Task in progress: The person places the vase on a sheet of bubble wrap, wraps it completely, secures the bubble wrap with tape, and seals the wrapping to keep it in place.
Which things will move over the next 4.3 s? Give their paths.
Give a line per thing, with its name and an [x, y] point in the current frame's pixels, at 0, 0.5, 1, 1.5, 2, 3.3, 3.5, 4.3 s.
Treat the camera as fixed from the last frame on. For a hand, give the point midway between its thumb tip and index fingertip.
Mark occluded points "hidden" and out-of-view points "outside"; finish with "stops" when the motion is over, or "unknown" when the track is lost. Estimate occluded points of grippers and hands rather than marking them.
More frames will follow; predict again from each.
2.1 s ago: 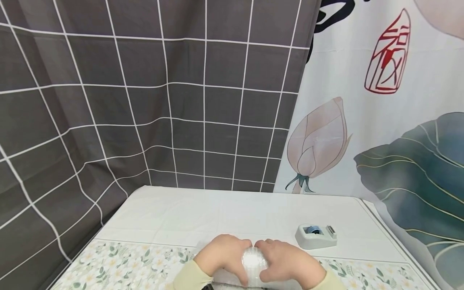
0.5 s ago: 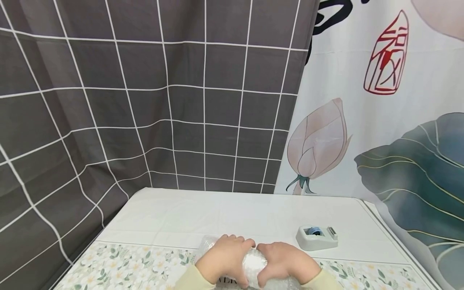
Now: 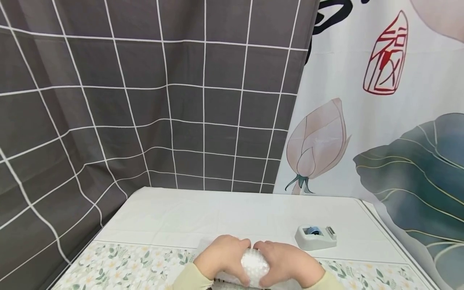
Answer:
bubble-wrapped vase: [252, 265] [248, 267] [249, 262] [245, 254] [246, 236] stops
left hand: [252, 270] [254, 268] [252, 266] [244, 256] [242, 236] [240, 226] stops
right hand: [260, 271] [258, 271] [260, 267] [260, 255] [259, 236] [333, 227] [332, 229] [334, 231]

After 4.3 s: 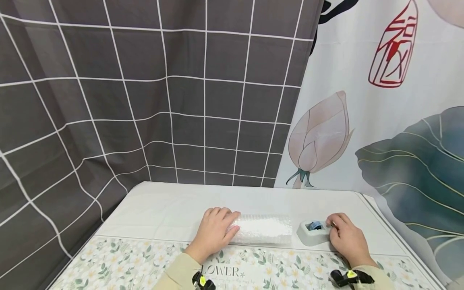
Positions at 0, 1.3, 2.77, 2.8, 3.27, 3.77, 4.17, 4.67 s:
right hand: [336, 225] [340, 219] [343, 217] [342, 217] [341, 219] [340, 220] stops

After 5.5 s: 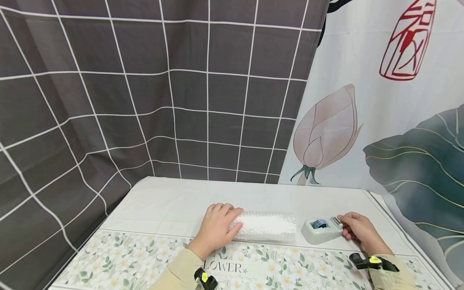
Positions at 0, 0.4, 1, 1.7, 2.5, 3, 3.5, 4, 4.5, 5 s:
strip of clear tape: hidden hidden hidden [346, 216] [318, 222] [303, 227] [278, 225] [256, 227] stops
right hand: [345, 219] [350, 215] [351, 210] [351, 214] [321, 222] [307, 228] [283, 233] [260, 242] stops

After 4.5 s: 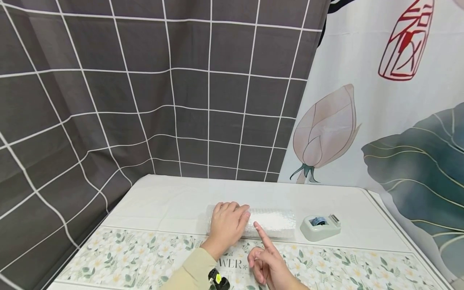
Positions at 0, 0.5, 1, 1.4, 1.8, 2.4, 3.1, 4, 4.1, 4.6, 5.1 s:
bubble-wrapped vase: [252, 222] [251, 221] [252, 221] [251, 221] [251, 221] [250, 221] [251, 222] [251, 221] [251, 222] [251, 220] [253, 207]
left hand: [251, 211] [254, 213] [254, 213] [254, 213] [254, 213] [253, 213] [253, 212] [252, 213] [252, 213] [250, 210] [266, 224]
right hand: [258, 238] [258, 239] [258, 241] [259, 242] [254, 251] [259, 220] [258, 215] [266, 220] [270, 219] [277, 217] [275, 215]

